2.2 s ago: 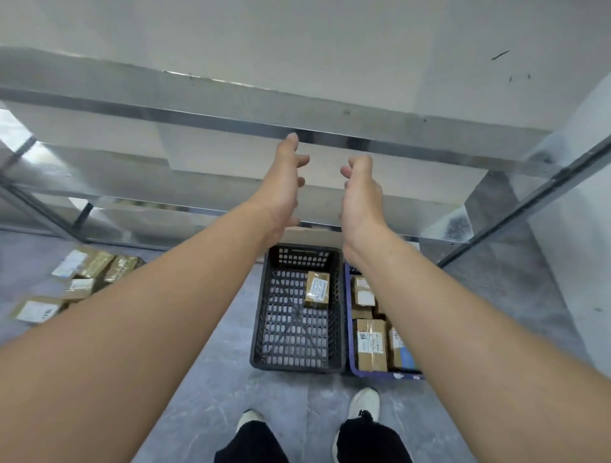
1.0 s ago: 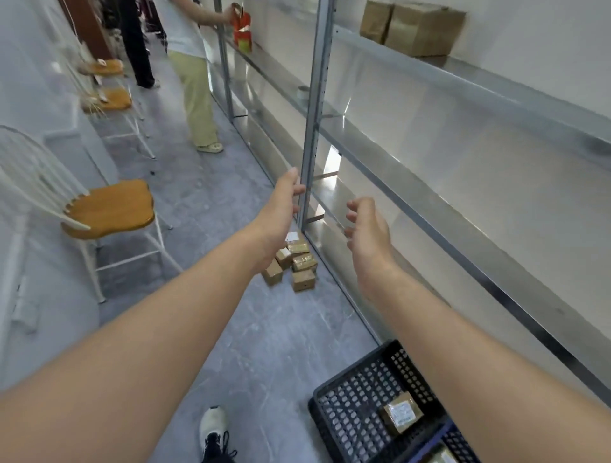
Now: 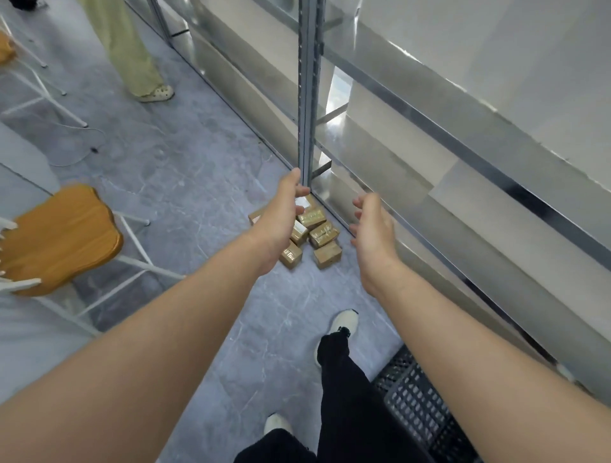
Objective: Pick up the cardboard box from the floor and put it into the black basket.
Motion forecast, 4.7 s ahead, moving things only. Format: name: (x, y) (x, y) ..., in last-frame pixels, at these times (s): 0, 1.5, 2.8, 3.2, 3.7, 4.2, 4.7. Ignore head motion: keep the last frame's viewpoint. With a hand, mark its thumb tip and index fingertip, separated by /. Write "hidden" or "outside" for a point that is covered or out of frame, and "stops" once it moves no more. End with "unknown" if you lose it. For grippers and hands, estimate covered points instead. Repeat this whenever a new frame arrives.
small cardboard box marked 7917: (327, 254) (327, 254) (325, 240) (320, 208) (307, 166) (303, 87) outside
left hand: (296, 170)/(316, 189) (313, 229)/(318, 239) (311, 223)/(316, 229) (312, 189)/(318, 192) (295, 150)/(305, 154) (283, 57)/(298, 64) outside
right hand: (362, 201)/(347, 216) (334, 233)/(329, 235) (338, 225)/(339, 228) (331, 200)/(328, 206) (319, 156)/(313, 161) (320, 57)/(314, 81) outside

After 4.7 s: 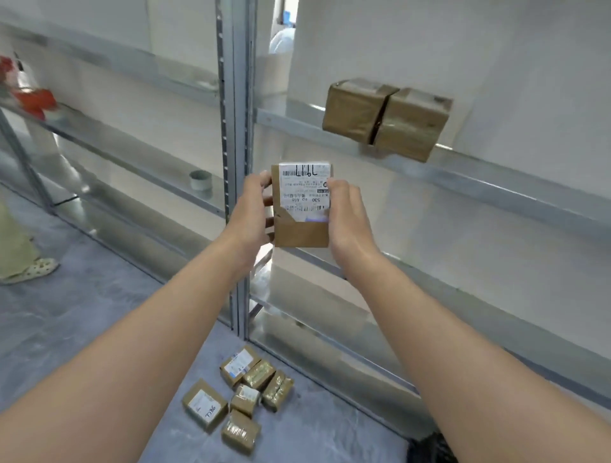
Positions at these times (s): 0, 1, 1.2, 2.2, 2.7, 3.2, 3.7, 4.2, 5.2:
small cardboard box marked 7917: (303, 204) outside outside hidden outside outside outside outside outside
left hand: (267, 170)/(302, 182) outside outside unknown
right hand: (330, 176)/(320, 190) outside outside unknown

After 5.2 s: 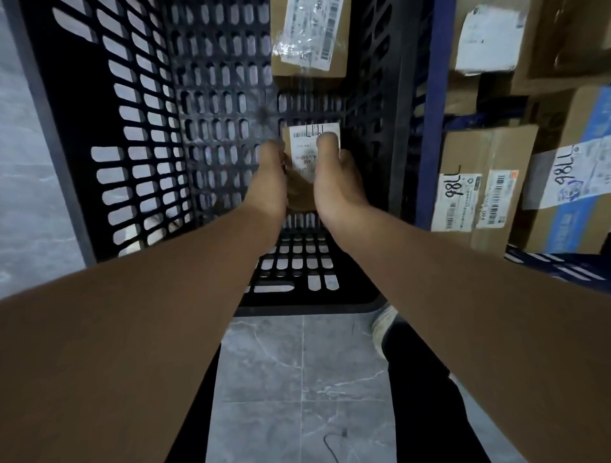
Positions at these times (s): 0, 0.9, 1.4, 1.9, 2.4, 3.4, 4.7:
small cardboard box marked 7917: (307, 164) (317, 176) (317, 176) (317, 176) (317, 176) hidden hidden
left hand: (281, 145)/(312, 164) (275, 75)/(304, 110) unknown
right hand: (322, 128)/(319, 156) (339, 78)/(293, 129) unknown

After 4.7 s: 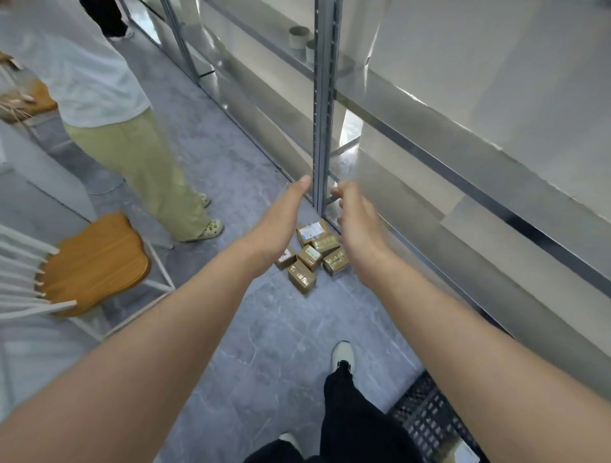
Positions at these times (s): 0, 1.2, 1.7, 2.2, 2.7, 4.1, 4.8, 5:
small cardboard box marked 7786: (302, 277) (302, 277) (302, 277) (303, 283) (301, 279) (301, 184) (309, 56) outside
left hand: (308, 172)/(311, 178) (288, 196)/(296, 200) (289, 240)/(293, 247) (293, 254)/(298, 261) (289, 247)/(294, 254) (287, 152)/(300, 162) (271, 4)/(292, 21) outside
right hand: (342, 180)/(323, 198) (309, 218)/(302, 221) (311, 255)/(307, 263) (314, 262)/(309, 273) (315, 262)/(310, 274) (311, 164)/(306, 171) (326, 12)/(315, 33) outside

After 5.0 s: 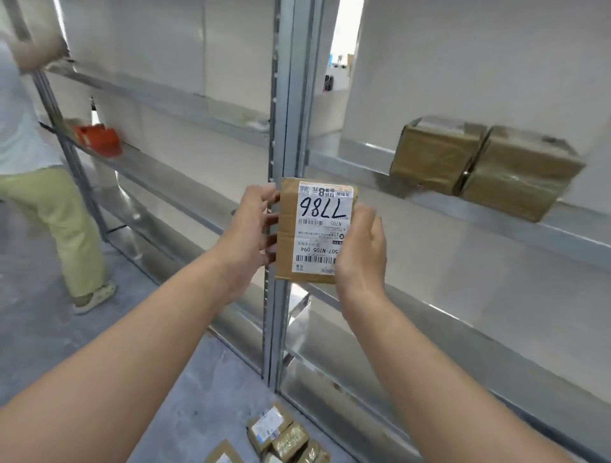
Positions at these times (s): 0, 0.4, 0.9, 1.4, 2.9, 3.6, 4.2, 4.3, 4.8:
small cardboard box marked 7786: (316, 230) outside hidden hidden hidden hidden outside outside outside
left hand: (274, 185)/(305, 204) outside unknown
right hand: (362, 206)/(335, 218) outside/(516, 17) unknown

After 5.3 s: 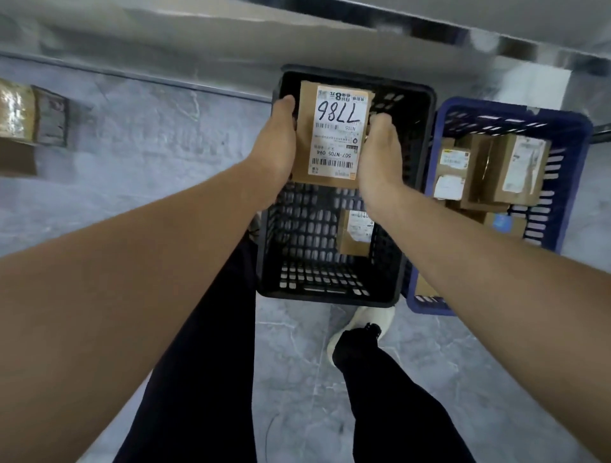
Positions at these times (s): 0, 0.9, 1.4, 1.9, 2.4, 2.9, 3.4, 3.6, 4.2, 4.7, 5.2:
small cardboard box marked 7786: (331, 134) (325, 148) (320, 151) (322, 155) (322, 155) (322, 155) (322, 155) (322, 155) (322, 155) (322, 155) hidden
left hand: (288, 97)/(320, 123) (311, 129)/(318, 145) (306, 139)/(322, 150) (325, 126)/(338, 145) (414, 111)/(435, 121) unknown
right hand: (376, 119)/(361, 137) (347, 146)/(326, 151) (339, 151)/(324, 153) (347, 130)/(326, 144) (416, 99)/(399, 115) unknown

